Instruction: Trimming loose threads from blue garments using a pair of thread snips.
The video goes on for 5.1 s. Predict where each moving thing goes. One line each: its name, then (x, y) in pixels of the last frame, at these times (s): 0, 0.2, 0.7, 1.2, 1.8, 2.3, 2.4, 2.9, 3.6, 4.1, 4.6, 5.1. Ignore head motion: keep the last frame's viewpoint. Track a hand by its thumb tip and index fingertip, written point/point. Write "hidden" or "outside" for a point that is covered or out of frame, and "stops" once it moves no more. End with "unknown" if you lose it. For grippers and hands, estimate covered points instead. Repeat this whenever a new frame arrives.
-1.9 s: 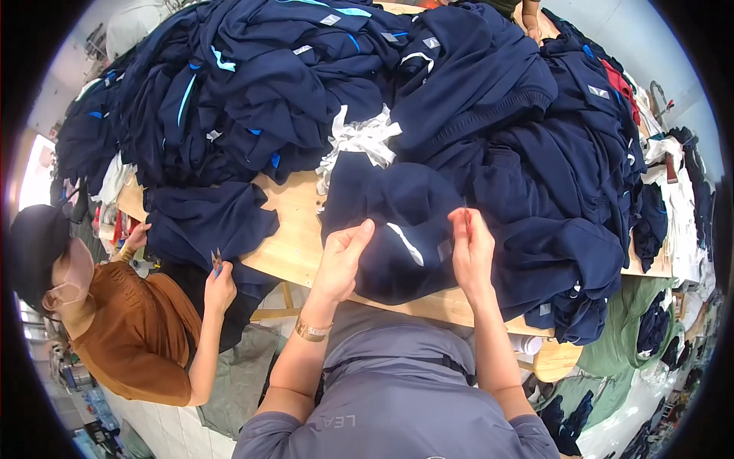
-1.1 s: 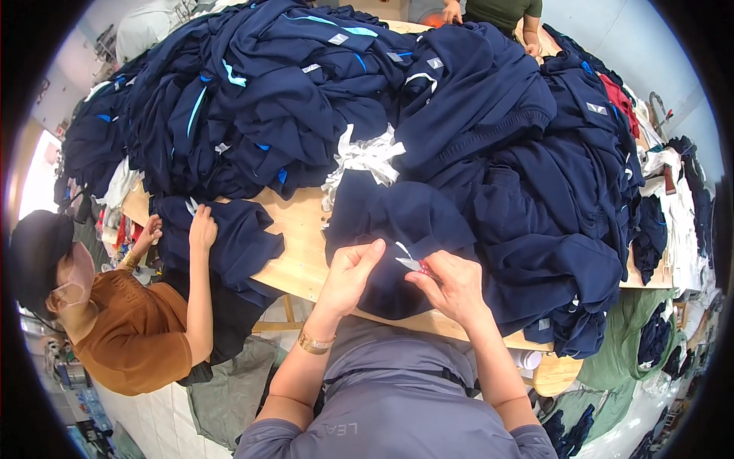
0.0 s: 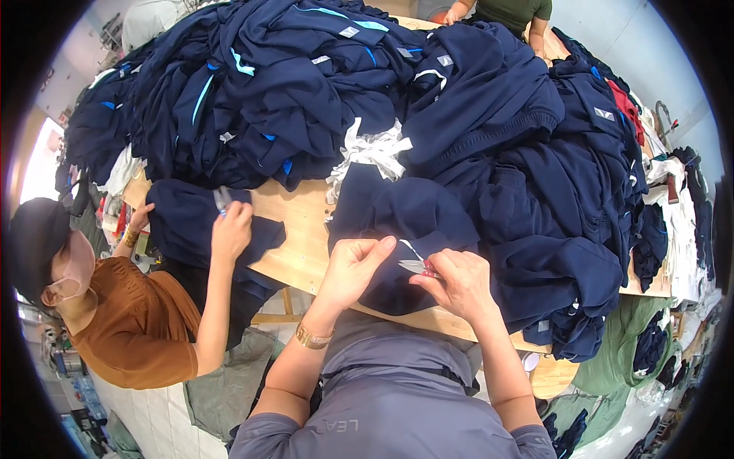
red-handled thread snips: (421, 269) (421, 271) (443, 219) (497, 193) (484, 261) (443, 257) (439, 263) (437, 273) (500, 254) (416, 261) (477, 231) (453, 233)
navy shorts with white stripes: (399, 239) (400, 240) (397, 245) (364, 241) (381, 241) (390, 264) (388, 263) (387, 262) (353, 256) (364, 263) (386, 253) (341, 248)
left hand: (389, 240)/(389, 265) (391, 240)/(394, 264) (392, 241)/(389, 264) (254, 212)/(255, 212) (419, 247)/(416, 235) (392, 243)/(392, 245) (387, 243)/(388, 245) (394, 246)/(396, 248) (304, 234)/(297, 231) (364, 210)/(362, 222) (382, 232)/(375, 241) (282, 238)/(269, 226)
right hand: (413, 281)/(435, 271) (412, 283)/(435, 272) (440, 223)/(429, 243) (470, 198)/(479, 209) (469, 255)/(474, 267) (449, 259)/(444, 271) (435, 267)/(443, 276) (423, 281)/(449, 285) (484, 255)/(484, 267) (387, 275)/(411, 279) (440, 247)/(464, 257) (412, 240)/(415, 244)

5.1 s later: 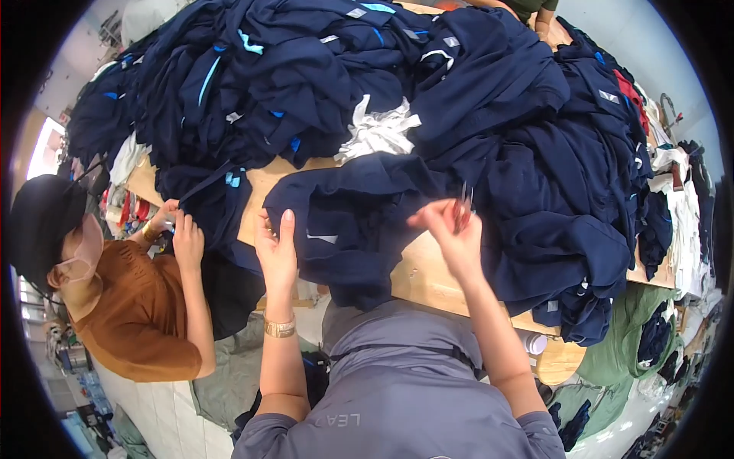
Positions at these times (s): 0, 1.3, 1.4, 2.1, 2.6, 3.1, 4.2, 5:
red-handled thread snips: (463, 207) (685, 103) (680, 195) (504, 312) (501, 273) (401, 205) (413, 265) (454, 251)
navy shorts with white stripes: (350, 224) (308, 103) (372, 150) (399, 240) (385, 236) (382, 238) (398, 208) (402, 209)
left hand: (290, 214)/(276, 203) (125, 165)/(100, 141) (234, 232)/(214, 203) (318, 312)/(305, 315) (332, 302)/(337, 301) (315, 308)/(309, 316) (368, 234)/(374, 235) (363, 218)/(381, 212)
right hand: (422, 213)/(426, 218) (641, 72)/(641, 77) (625, 152)/(634, 173) (496, 312)/(509, 318) (483, 257)/(499, 275) (393, 207)/(402, 210) (400, 234)/(420, 241) (415, 236)/(439, 255)

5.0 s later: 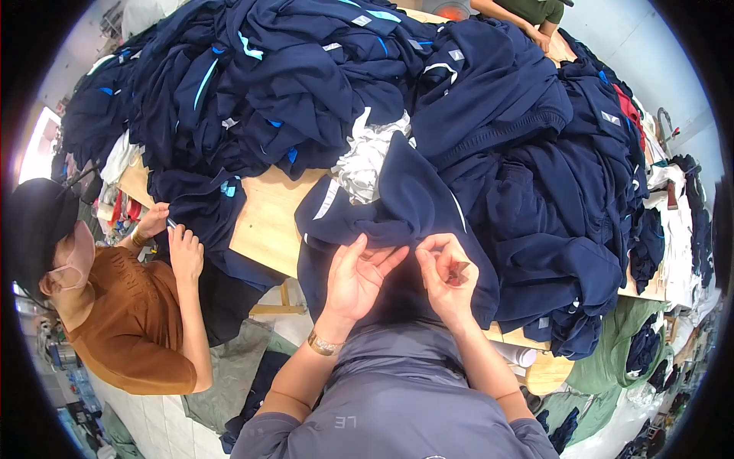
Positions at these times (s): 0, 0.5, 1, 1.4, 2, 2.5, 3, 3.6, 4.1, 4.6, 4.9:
red-handled thread snips: (452, 273) (440, 269) (488, 251) (478, 274) (558, 278) (534, 274) (550, 266) (547, 278) (604, 288) (466, 263) (472, 262)
navy shorts with white stripes: (401, 229) (403, 231) (400, 235) (393, 238) (404, 249) (426, 211) (325, 5) hidden hidden hidden hidden
navy shorts with white stripes: (491, 92) (491, 92) (491, 92) (491, 92) (491, 92) (491, 92) (491, 92) (492, 90) (492, 62) (406, 234) (408, 234)
left hand: (362, 237)/(380, 232) (364, 239)/(386, 241) (358, 229)/(365, 220) (391, 306)/(378, 252) (410, 300)/(406, 265) (424, 170)/(428, 138) unknown
right hand: (414, 256)/(437, 276) (407, 252)/(428, 273) (451, 248)/(473, 269) (465, 272)/(476, 276) (516, 300)/(532, 304) (497, 267)/(508, 284) (518, 257)/(527, 281) (519, 264)/(525, 290) (594, 255)/(585, 276) (438, 265)/(446, 265) (443, 260)/(456, 273)

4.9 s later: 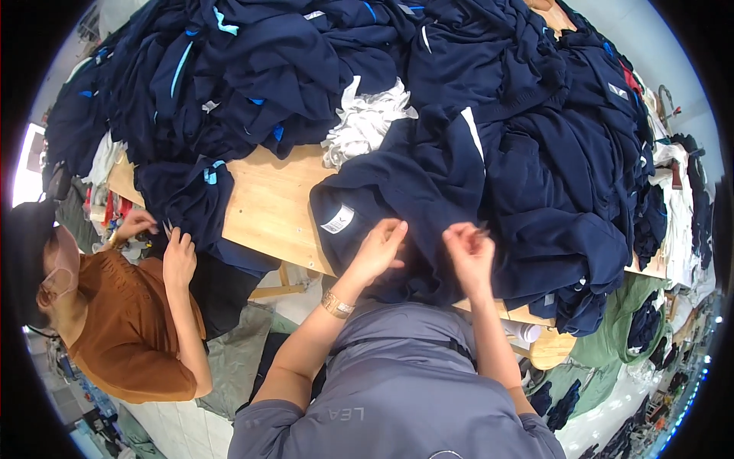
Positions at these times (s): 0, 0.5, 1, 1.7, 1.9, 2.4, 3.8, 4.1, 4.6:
red-handled thread snips: (476, 236) (422, 291) (484, 283) (476, 250) (481, 284) (458, 247) (434, 233) (454, 226) (435, 236)
navy shorts with white stripes: (407, 207) (405, 216) (414, 191) stops
left hand: (403, 222)/(404, 226) (339, 266)/(329, 293) (348, 195)/(389, 181) (383, 213)/(409, 211) (385, 204)/(404, 211) (397, 220)/(403, 247) (392, 221)/(415, 221) (394, 215)/(418, 218) (420, 235)/(410, 271)
right hand: (446, 234)/(459, 248) (422, 287)/(426, 278) (483, 251)/(496, 259) (426, 260)/(460, 272) (434, 294)/(472, 295) (418, 252)/(449, 266) (423, 245)/(449, 238) (436, 237)/(451, 232) (436, 236)/(441, 223)

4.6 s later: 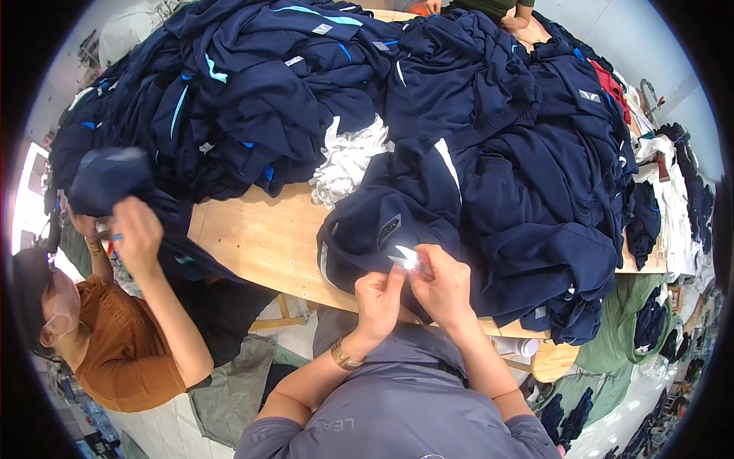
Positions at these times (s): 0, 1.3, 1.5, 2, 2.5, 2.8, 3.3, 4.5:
red-handled thread snips: (413, 263) (421, 256) (442, 248) (408, 311) (429, 262) (429, 296) (428, 258) (423, 265)
left hand: (399, 263)/(392, 297) (377, 250)/(401, 250) (378, 248)/(401, 243) (378, 245)/(394, 244) (386, 249)/(395, 245) (371, 245)/(385, 235) (379, 241)/(392, 242) (377, 246)/(392, 238)
right hand: (414, 263)/(417, 251) (409, 267)/(430, 256) (425, 256)/(438, 249) (402, 295)/(401, 288) (404, 266)/(424, 271) (407, 288)/(417, 294) (416, 269)/(433, 265) (410, 274)/(433, 267)

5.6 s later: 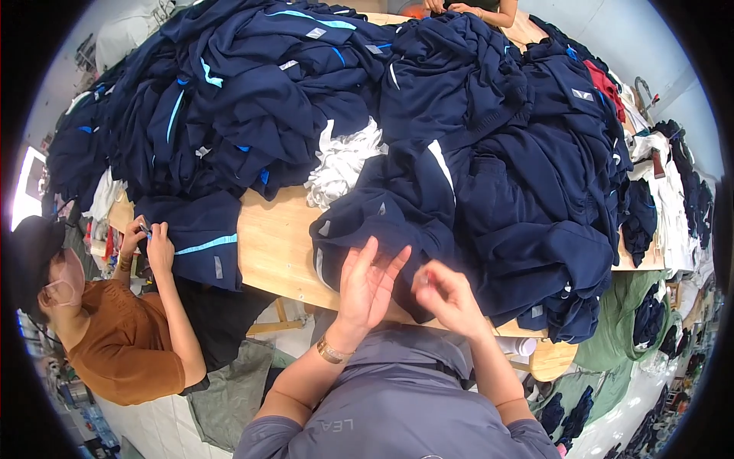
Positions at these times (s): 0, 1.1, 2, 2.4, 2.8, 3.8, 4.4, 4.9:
red-handled thread snips: (427, 281) (419, 267) (414, 268) (415, 269) (415, 270) hidden hidden (419, 269)
left hand: (370, 240)/(378, 236) (382, 254)/(381, 245) (369, 249)/(383, 237) (372, 250)/(381, 235) (374, 250)/(381, 234) (371, 251)/(381, 236) (373, 252)/(381, 238) (376, 255)/(380, 239)
right hand: (408, 297)/(420, 290) (398, 270)/(416, 270) (403, 278)/(424, 272) (404, 280)/(426, 273) (403, 280)/(428, 278) unknown

